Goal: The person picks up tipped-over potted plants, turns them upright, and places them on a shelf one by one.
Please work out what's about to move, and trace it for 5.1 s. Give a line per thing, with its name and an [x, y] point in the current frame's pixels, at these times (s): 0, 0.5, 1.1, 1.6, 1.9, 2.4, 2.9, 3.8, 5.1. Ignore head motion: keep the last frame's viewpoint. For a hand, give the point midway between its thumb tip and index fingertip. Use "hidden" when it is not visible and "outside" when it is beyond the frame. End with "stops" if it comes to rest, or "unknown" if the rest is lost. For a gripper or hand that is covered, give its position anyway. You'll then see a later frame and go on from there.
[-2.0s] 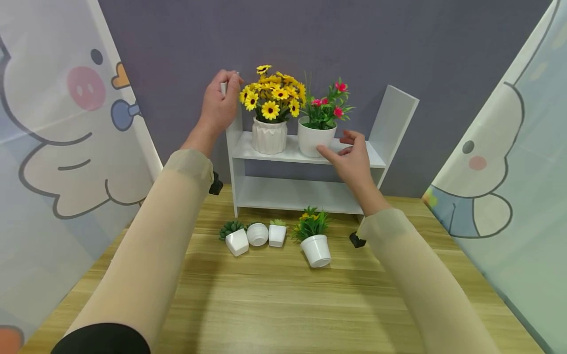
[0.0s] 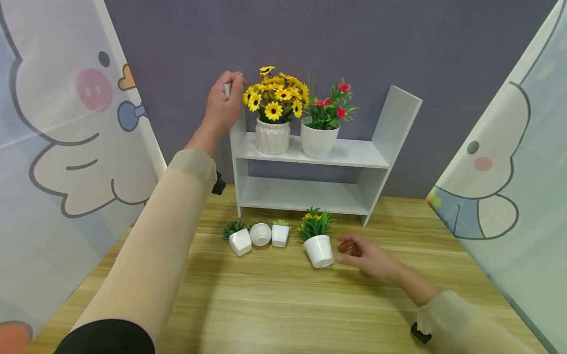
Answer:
right hand: [339, 253] [328, 252] [326, 253] [320, 257] [318, 255] [321, 255] [324, 257] [321, 252] [321, 247]

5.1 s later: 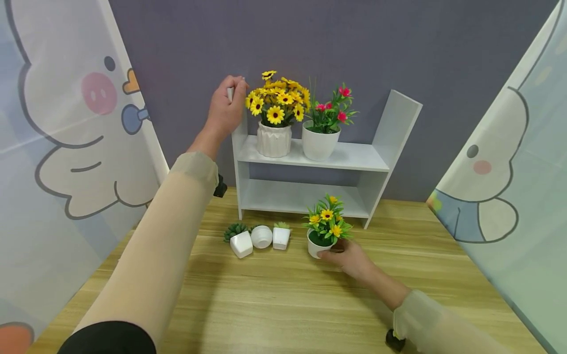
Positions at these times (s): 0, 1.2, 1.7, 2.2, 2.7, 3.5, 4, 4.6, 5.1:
small yellow-flowered plant in a tapered white pot: [323, 235] [366, 166] [374, 148] [372, 144] [371, 141] [367, 139] stops
right hand: [322, 249] [364, 180] [375, 161] [375, 153] [373, 150] [370, 148] [369, 148] [370, 156] [363, 179]

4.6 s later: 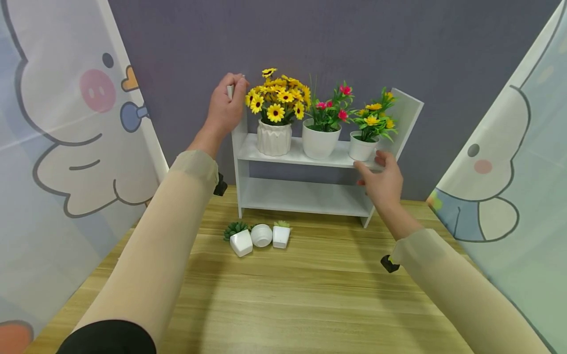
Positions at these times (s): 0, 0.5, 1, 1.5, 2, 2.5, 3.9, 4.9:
right hand: [371, 155] [364, 178] [337, 215] [315, 242] [291, 248] [279, 245] [292, 237] [293, 240]

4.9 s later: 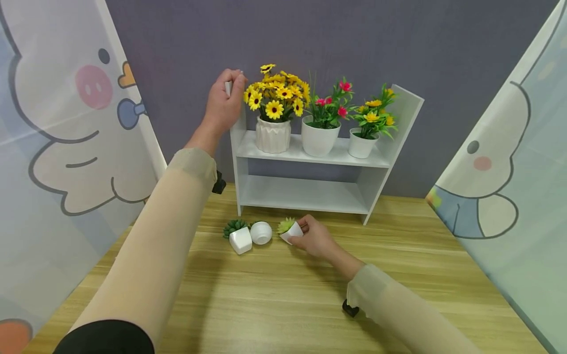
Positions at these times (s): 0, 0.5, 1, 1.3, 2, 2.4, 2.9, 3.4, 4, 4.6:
light green succulent in a square white pot: [290, 231] [292, 232] [294, 233] [293, 234] [292, 235] [293, 235] [309, 228] [337, 213] [354, 205] [356, 202]
right hand: [292, 237] [296, 240] [297, 244] [297, 245] [294, 244] [294, 241] [313, 231] [342, 217] [362, 208] [363, 206]

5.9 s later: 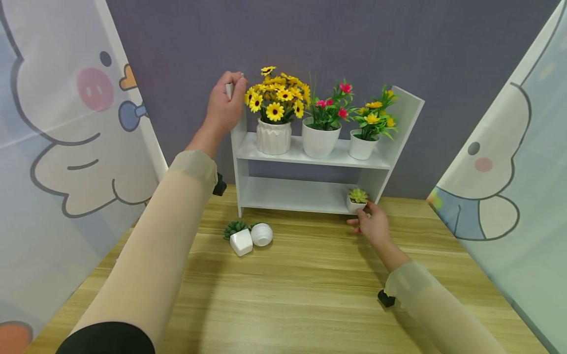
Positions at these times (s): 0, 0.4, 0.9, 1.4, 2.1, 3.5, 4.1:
right hand: [365, 206] [367, 207] [357, 225] [326, 237] [295, 239] [261, 234] [263, 240]

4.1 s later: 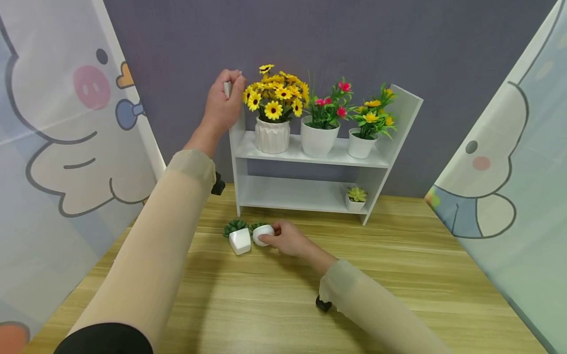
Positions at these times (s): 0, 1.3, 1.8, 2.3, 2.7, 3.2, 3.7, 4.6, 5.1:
green succulent in a round white pot: [263, 234] [267, 238] [267, 238] [268, 238] [273, 233] [288, 213] [302, 200] [307, 196] [308, 194]
right hand: [262, 239] [268, 248] [264, 244] [265, 247] [271, 241] [288, 217] [304, 204] [307, 200] [308, 199]

